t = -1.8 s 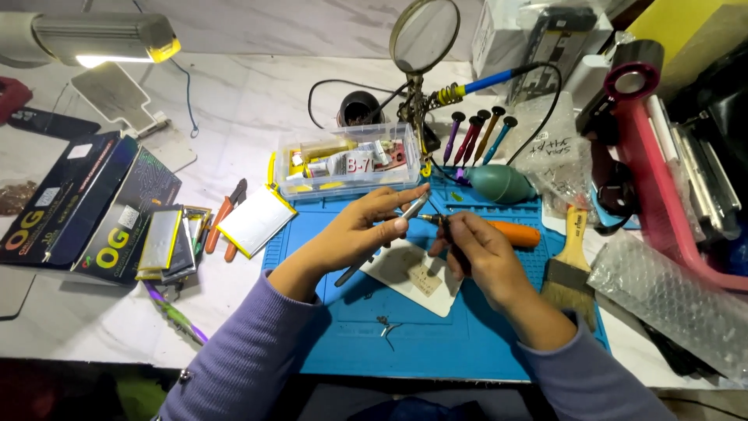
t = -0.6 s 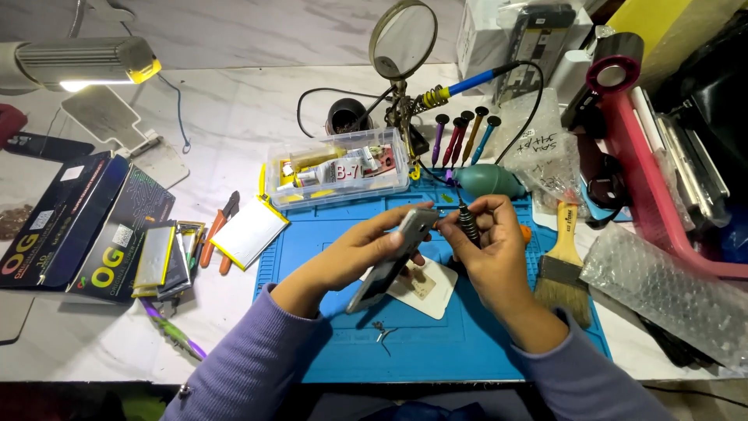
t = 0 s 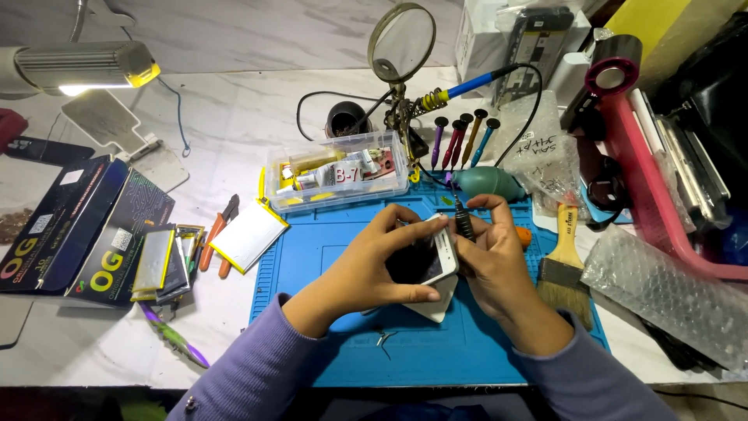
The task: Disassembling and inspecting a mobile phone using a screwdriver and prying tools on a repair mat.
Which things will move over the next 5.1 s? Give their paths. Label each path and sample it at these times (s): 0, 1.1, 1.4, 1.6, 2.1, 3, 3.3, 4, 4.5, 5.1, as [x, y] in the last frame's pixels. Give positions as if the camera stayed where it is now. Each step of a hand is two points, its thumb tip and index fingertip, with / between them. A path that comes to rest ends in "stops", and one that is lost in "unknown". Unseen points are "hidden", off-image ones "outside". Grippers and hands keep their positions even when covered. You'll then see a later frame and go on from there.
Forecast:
white Samsung phone: [418, 257] [358, 233] [358, 232] [361, 233] [373, 249] [374, 248] [370, 232] [378, 238] [382, 238] [383, 240]
black ribbed precision screwdriver: [463, 220] [437, 233] [439, 233] [438, 232] [434, 227] [428, 233] [438, 241] [444, 242] stops
left hand: [440, 301]/[442, 217] [358, 199]/[374, 169] [359, 200]/[377, 167] [361, 200]/[381, 173] [369, 207]/[418, 210] [384, 217]/[414, 198] [387, 227]/[396, 187] [390, 227]/[399, 193] [395, 229]/[403, 193] [399, 230]/[405, 191]
right hand: [446, 233]/[470, 202] [436, 254]/[440, 223] [438, 255]/[441, 222] [435, 249]/[442, 223] [439, 243]/[435, 221] [434, 248]/[428, 228] [447, 237]/[426, 229] [433, 241]/[430, 233] [428, 245]/[441, 241] [428, 244]/[450, 236]

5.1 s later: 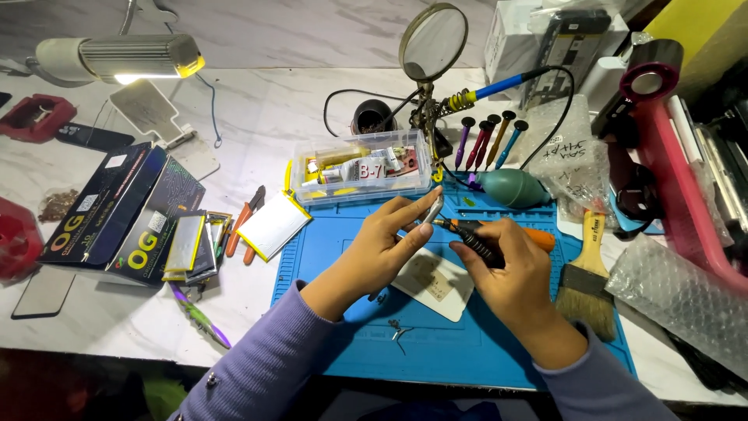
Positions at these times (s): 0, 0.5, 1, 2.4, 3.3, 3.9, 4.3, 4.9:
white Samsung phone: [411, 236] [416, 234] [416, 235] [413, 232] [406, 239] [404, 252] [420, 259] [434, 241]
black ribbed precision screwdriver: [477, 243] [470, 237] [474, 235] [477, 247] [475, 247] [475, 244] [489, 234] [479, 229]
left hand: [429, 227]/[435, 189] [429, 228]/[431, 190] [430, 229]/[430, 189] [430, 229]/[430, 187] [426, 227]/[431, 190] [426, 217]/[444, 198] [444, 251]/[449, 207] [458, 274]/[455, 199]
right hand: [456, 242]/[478, 235] [484, 232]/[470, 222] [469, 235]/[461, 226] [456, 249]/[481, 234] [455, 248]/[474, 230] [456, 243]/[466, 233] [464, 241]/[494, 223] [468, 249]/[492, 221]

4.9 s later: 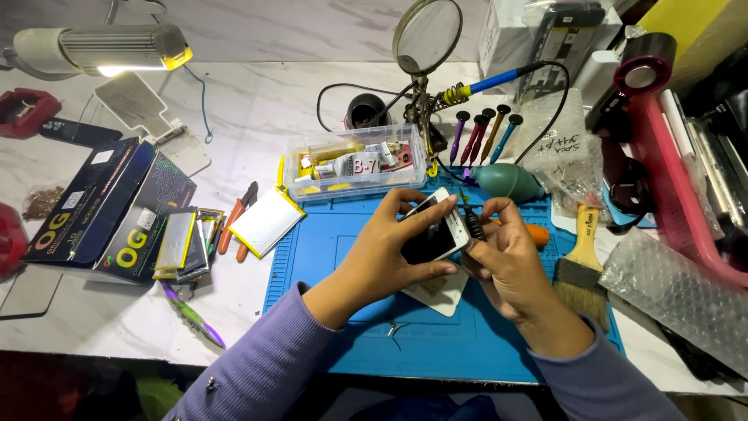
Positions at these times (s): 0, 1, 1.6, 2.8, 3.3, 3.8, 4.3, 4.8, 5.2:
white Samsung phone: [428, 237] [397, 257] [397, 265] [390, 271] stops
black ribbed precision screwdriver: [473, 225] [436, 284] [436, 284] [436, 284] [436, 284] [436, 284] [437, 284] [435, 276] [444, 268]
left hand: [453, 269]/[449, 194] [399, 216]/[397, 202] [397, 224]/[394, 206] [362, 180]/[362, 180] [372, 184]/[374, 180] [427, 211]/[432, 202] [406, 208]/[400, 199] [408, 263]/[391, 227] [416, 280]/[407, 208]
right hand: [462, 244]/[486, 216] [529, 269]/[530, 264] unknown

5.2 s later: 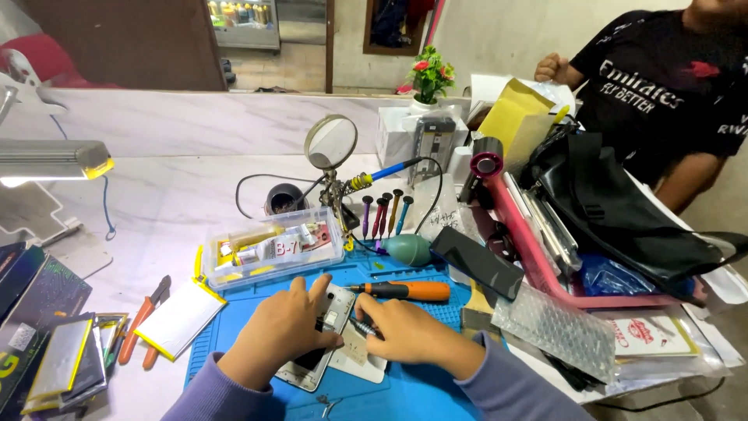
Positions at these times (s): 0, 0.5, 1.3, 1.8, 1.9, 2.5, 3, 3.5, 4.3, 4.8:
white Samsung phone: [317, 337] [314, 333] [315, 290] [307, 282] [306, 282] [304, 286] [315, 298] [311, 296] [285, 275] [278, 276]
black ribbed precision screwdriver: [366, 329] [368, 332] [368, 287] [367, 290] [366, 291] [370, 294] [372, 283] [375, 271] [364, 319] [348, 326]
left hand: [341, 346]/[327, 278] [333, 321]/[328, 274] [312, 256]/[323, 233] [296, 245]/[305, 223] [295, 244]/[306, 224] [281, 248]/[314, 228] [308, 252]/[345, 240] [305, 253]/[347, 240] [265, 237]/[313, 224] [254, 240]/[286, 220]
right hand: [371, 340]/[363, 326] [373, 336]/[369, 321] [380, 291]/[363, 284] [368, 298]/[354, 285] [368, 299]/[355, 285] [365, 301]/[356, 279] [374, 291]/[363, 274] [382, 281]/[372, 262] [358, 325]/[344, 305] [353, 339]/[333, 318]

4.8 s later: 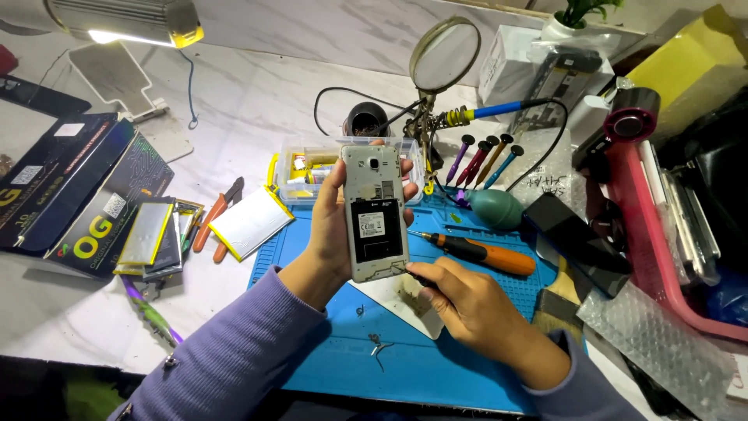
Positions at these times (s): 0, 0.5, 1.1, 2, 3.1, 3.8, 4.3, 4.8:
white Samsung phone: [375, 213] [374, 220] [393, 232] [435, 215] [360, 184] [354, 180] [358, 186] [391, 207]
black ribbed precision screwdriver: [423, 280] [403, 292] [421, 290] [458, 233] [437, 266] [458, 272] [453, 260] [460, 269]
left hand: [345, 162]/[382, 146] [355, 170]/[387, 150] [380, 193]/[398, 157] [411, 211]/[411, 162] [353, 175]/[342, 142] [347, 172]/[341, 140] [355, 173]/[346, 138] [392, 207]/[376, 138]
right hand: [426, 293]/[409, 267] [410, 298]/[399, 273] [416, 304]/[405, 278] [457, 239]/[436, 235] [427, 268]/[424, 258] [460, 285]/[459, 270] [464, 273]/[468, 260] [482, 316]/[482, 295]

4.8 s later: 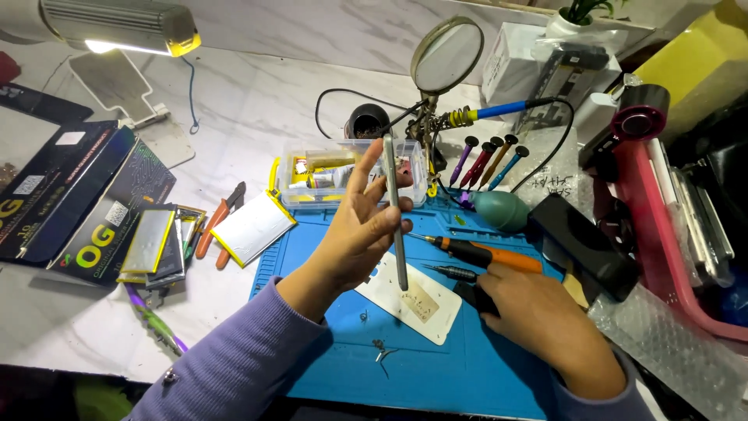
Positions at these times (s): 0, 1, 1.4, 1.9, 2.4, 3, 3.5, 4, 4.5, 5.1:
white Samsung phone: [395, 213] [409, 236] [426, 252] [429, 254] [426, 251] [427, 253] [397, 264] [400, 269] stops
black pry tool with metal blade: [478, 299] [532, 266] [533, 281] [531, 300] [519, 303] [499, 318] [521, 318] [516, 318] [523, 320] [534, 315]
left hand: [396, 213]/[379, 143] [388, 201]/[449, 193] [403, 208]/[430, 201] [425, 230]/[428, 209] [426, 234]/[424, 217] [428, 241]/[419, 213] [396, 212]/[468, 240] [398, 216]/[482, 249] [390, 216]/[483, 249] [388, 216]/[462, 231]
right hand: [488, 319]/[488, 298] [506, 259]/[519, 239] [499, 267]/[513, 251] [493, 281]/[501, 263] [481, 280]/[489, 265] [471, 284]/[480, 276] [483, 294]/[492, 281] [479, 294]/[488, 281] [486, 296]/[498, 283] [493, 292]/[507, 278]

